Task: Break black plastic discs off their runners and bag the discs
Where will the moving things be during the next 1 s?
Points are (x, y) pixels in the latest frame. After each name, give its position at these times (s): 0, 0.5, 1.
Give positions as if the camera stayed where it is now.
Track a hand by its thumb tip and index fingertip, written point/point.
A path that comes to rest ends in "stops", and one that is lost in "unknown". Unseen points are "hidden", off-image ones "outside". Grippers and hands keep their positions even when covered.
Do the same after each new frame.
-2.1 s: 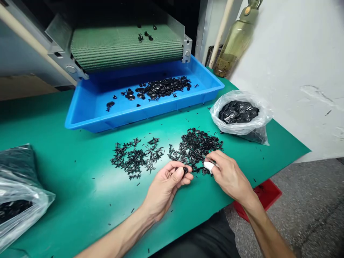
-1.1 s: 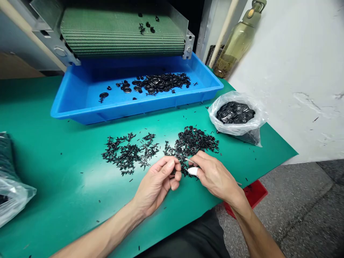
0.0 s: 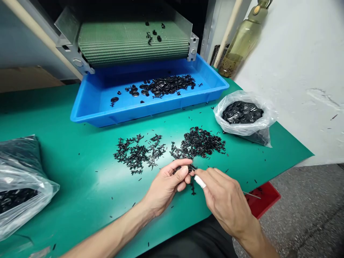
thin metal rod tool: (226, 185) (228, 184) (217, 185)

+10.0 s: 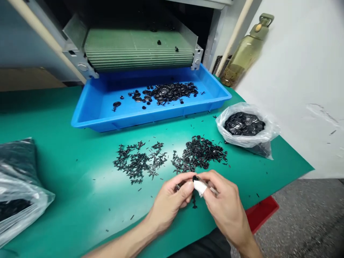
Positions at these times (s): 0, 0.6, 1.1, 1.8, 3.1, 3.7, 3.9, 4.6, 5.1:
thin metal rod tool: (221, 195) (228, 192) (229, 192) (228, 182) (227, 199) (228, 198) (223, 195) (219, 191) (222, 195)
handful of black plastic discs: (189, 182) (190, 183) (192, 187) (180, 184) (184, 182) (179, 184) (180, 180) (184, 185) (184, 190)
left hand: (193, 181)/(196, 177) (190, 177)/(195, 182) (191, 179)/(193, 190) (183, 168)/(188, 174) (188, 174)/(189, 190) (185, 171)/(189, 175) (185, 172)/(189, 178) (190, 178)/(190, 186) (189, 176)/(192, 184)
right hand: (207, 184)/(197, 181) (211, 190)/(197, 185) (209, 190)/(199, 192) (215, 170)/(204, 165) (204, 189)/(193, 185) (210, 185)/(199, 178) (205, 184)/(196, 186) (204, 171)/(196, 165) (205, 183)/(195, 184)

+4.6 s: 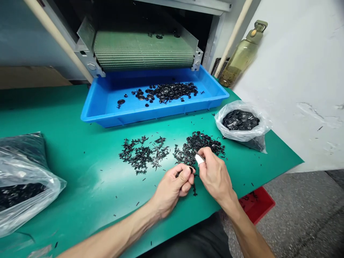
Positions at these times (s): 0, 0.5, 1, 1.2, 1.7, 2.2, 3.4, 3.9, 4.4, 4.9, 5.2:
thin metal rod tool: (218, 178) (220, 180) (219, 180) (219, 178) (219, 181) (223, 183) hidden (218, 179) (217, 176) (219, 180) (220, 182)
handful of black plastic discs: (185, 172) (186, 176) (186, 178) (187, 177) (189, 174) (189, 171) (188, 171) (186, 181) (185, 179) (181, 177) (181, 174)
left hand: (191, 165)/(191, 173) (190, 163)/(193, 171) (194, 167)/(194, 180) (193, 167)/(193, 181) (191, 170)/(192, 177) (192, 168)/(195, 172) (192, 168)/(190, 173) (191, 165)/(194, 181) (192, 164)/(195, 178) (183, 159)/(189, 169) (185, 162)/(191, 168)
right hand: (204, 161)/(196, 156) (205, 170)/(196, 171) (204, 171)/(194, 166) (205, 170)/(195, 167) (205, 173)/(195, 170) (215, 177)/(202, 167) (203, 177)/(192, 167) (205, 171)/(191, 167) (207, 172)/(193, 168) (200, 184)/(183, 169) (210, 180)/(196, 170)

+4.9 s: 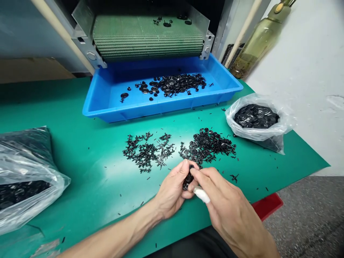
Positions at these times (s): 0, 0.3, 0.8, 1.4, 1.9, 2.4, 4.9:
thin metal rod tool: (231, 186) (232, 189) (247, 195) (263, 204) (245, 190) (241, 187) (271, 203)
handful of black plastic discs: (188, 179) (188, 177) (196, 173) (186, 174) (193, 170) (194, 172) hidden
left hand: (190, 160)/(197, 171) (192, 164)/(199, 170) (197, 170)/(200, 169) (200, 170)/(200, 171) (194, 164)/(199, 168) (194, 164)/(199, 173) (117, 163)/(119, 154)
right hand: (209, 190)/(190, 171) (220, 185)/(204, 172) (218, 185)/(207, 189) (226, 183)/(219, 187) (221, 183)/(208, 184) (217, 183)/(206, 187) (247, 180)/(236, 173)

